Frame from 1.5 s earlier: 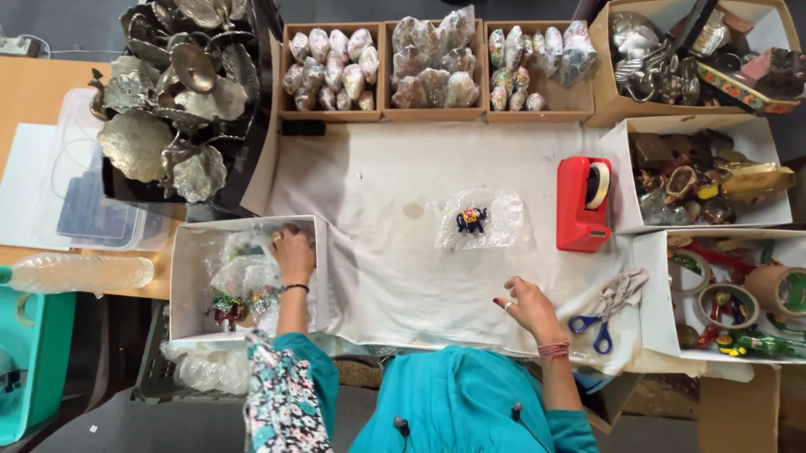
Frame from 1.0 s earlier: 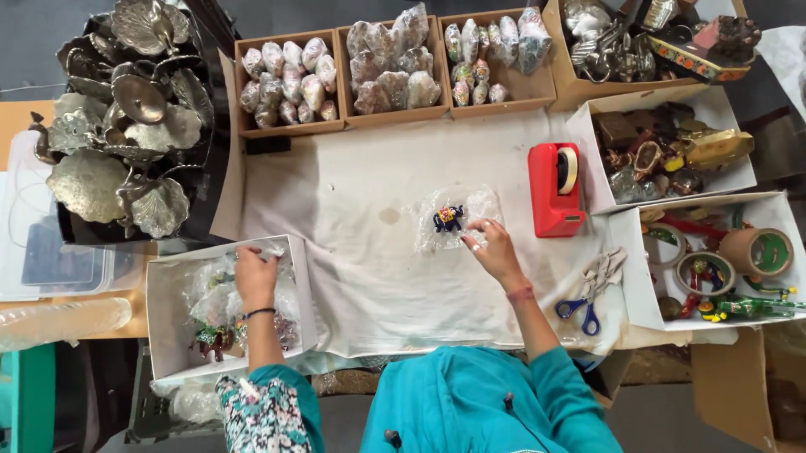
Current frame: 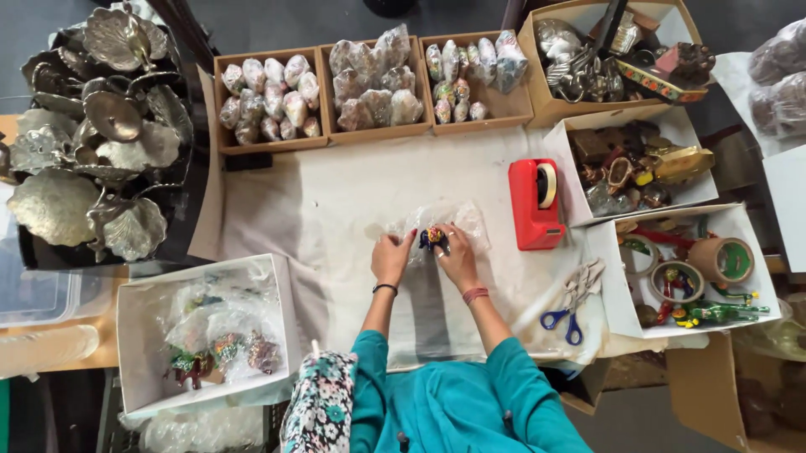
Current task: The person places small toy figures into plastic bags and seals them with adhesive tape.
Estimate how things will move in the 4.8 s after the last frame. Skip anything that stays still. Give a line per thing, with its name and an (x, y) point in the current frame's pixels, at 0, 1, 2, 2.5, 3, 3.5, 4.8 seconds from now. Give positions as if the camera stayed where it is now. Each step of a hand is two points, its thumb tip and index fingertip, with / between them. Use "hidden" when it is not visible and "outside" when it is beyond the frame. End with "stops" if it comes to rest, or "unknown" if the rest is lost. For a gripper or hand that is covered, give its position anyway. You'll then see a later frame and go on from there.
small dark blue painted elephant figurine: (433, 238) (447, 228) (428, 243) (424, 235) (424, 235) (424, 235) (420, 230)
clear bubble wrap piece: (441, 230) (435, 242) (427, 249) (429, 246) (422, 227) (427, 234) (419, 239)
left hand: (409, 230)/(394, 238) (427, 253)/(410, 222) (425, 271)/(397, 247) (433, 210)/(425, 204) (401, 191)/(404, 197) (438, 237)/(409, 207) (416, 287)/(410, 267)
right hand: (436, 248)/(438, 225) (446, 236)/(455, 217) (424, 249)/(440, 232) (447, 218)/(454, 217) (435, 192)/(438, 197) (437, 192)/(441, 190) (425, 239)/(424, 221)

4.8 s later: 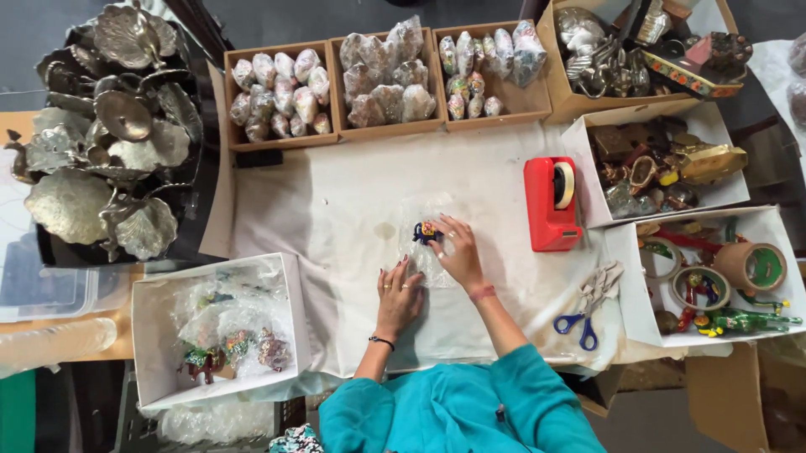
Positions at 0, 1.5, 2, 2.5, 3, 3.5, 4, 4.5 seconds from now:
clear bubble wrap piece: (426, 243) (432, 216) (432, 221) (425, 218) (424, 227) (430, 217) (422, 222) (424, 228)
left hand: (422, 292)/(416, 272) (429, 235)/(419, 209) (426, 217)/(418, 218) (423, 221)/(413, 224) (388, 221)/(386, 221) (433, 243)/(431, 220) (432, 254)/(429, 225) (433, 251)/(430, 232)
right hand: (431, 244)/(431, 226) (443, 218)/(445, 217) (448, 214)/(451, 218) (435, 233)/(433, 218) (431, 242)/(431, 219) (440, 243)/(436, 220) (431, 212)/(440, 187) (435, 230)/(433, 228)

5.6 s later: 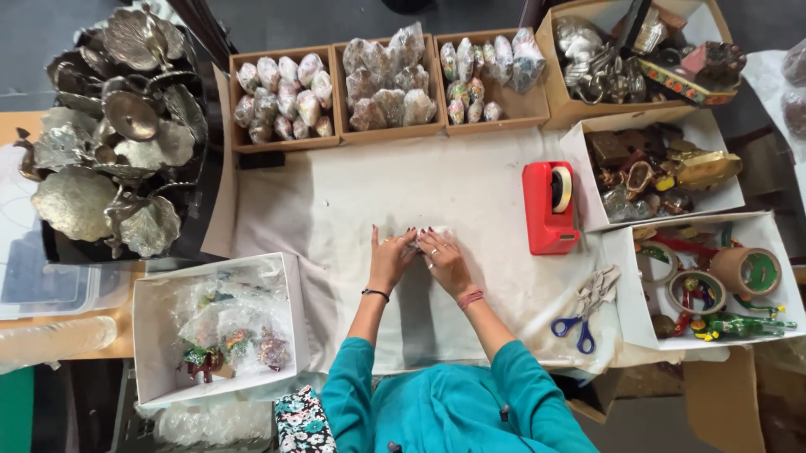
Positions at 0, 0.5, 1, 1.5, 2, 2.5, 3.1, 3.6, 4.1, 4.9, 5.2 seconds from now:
small dark blue painted elephant figurine: (418, 240) (409, 210) (417, 236) (409, 235) (403, 238) (410, 251) (397, 244) (417, 250) (420, 257) (414, 270) (417, 270)
clear bubble wrap piece: (422, 239) (409, 208) (413, 230) (406, 233) (400, 235) (407, 249) (396, 241) (420, 251) (417, 254) (409, 263) (414, 264)
left hand: (415, 250)/(416, 232) (404, 227)/(397, 206) (367, 210)/(387, 187) (416, 242)/(412, 219) (410, 247)/(408, 215) (420, 263)/(420, 236) (392, 250)/(397, 229) (421, 260)/(412, 220) (418, 251)/(418, 227) (405, 270)/(396, 216) (407, 267)/(406, 219)
right hand: (426, 255)/(420, 242) (427, 214)/(422, 207) (436, 233)/(432, 227) (430, 241)/(431, 228) (419, 252)/(420, 241) (436, 256)/(433, 246) (454, 237)/(458, 227) (437, 238)/(436, 232) (434, 238)/(435, 231) (441, 256)/(427, 249) (440, 251)/(440, 247)

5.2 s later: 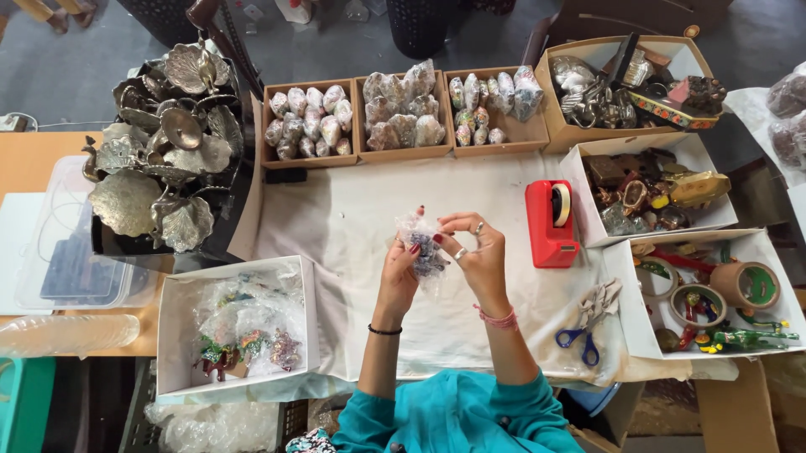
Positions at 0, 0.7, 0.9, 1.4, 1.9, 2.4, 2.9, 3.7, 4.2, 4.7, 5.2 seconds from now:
small dark blue painted elephant figurine: (424, 253) (424, 252) (425, 250) (399, 243) (399, 243) (395, 238) (399, 243) (425, 240) (424, 245) (426, 253) (424, 253)
clear bubble wrap piece: (422, 247) (420, 243) (421, 244) (398, 240) (397, 237) (391, 230) (392, 234) (424, 235) (422, 240) (426, 249) (422, 249)
left hand: (415, 250)/(416, 211) (414, 238)/(423, 229) (412, 236)/(420, 228) (382, 240)/(397, 210) (404, 243)/(394, 212) (394, 247)/(392, 221) (385, 237)/(396, 216) (411, 227)/(420, 219) (412, 229)/(418, 213) (412, 231)/(425, 214) (418, 236)/(426, 226)
right hand: (445, 232)/(445, 230) (442, 226)/(435, 226) (440, 225)/(435, 227) (416, 251)/(418, 234) (421, 244)/(421, 238) (413, 254)/(408, 241) (423, 262)/(420, 247) (435, 225)/(431, 222) (427, 235)/(427, 227) (433, 234)/(430, 221) (431, 236)/(424, 230)

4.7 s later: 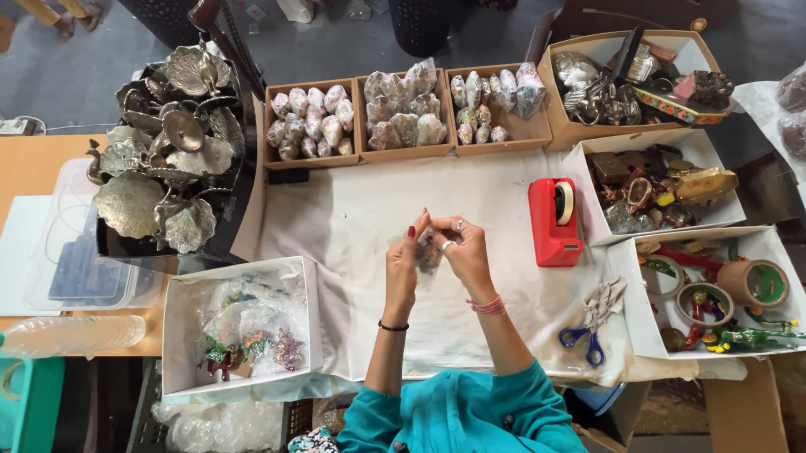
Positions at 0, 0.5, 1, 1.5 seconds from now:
small dark blue painted elephant figurine: (426, 252) (423, 252) (407, 247) (424, 239)
clear bubble wrap piece: (426, 248) (422, 249) (407, 243) (424, 238)
left hand: (411, 230)/(424, 213) (417, 235)/(425, 225) (393, 234)/(410, 221) (407, 228)/(416, 217)
right hand: (432, 233)/(429, 220) (430, 235)/(423, 229) (418, 246)/(406, 237) (558, 210)/(564, 202)

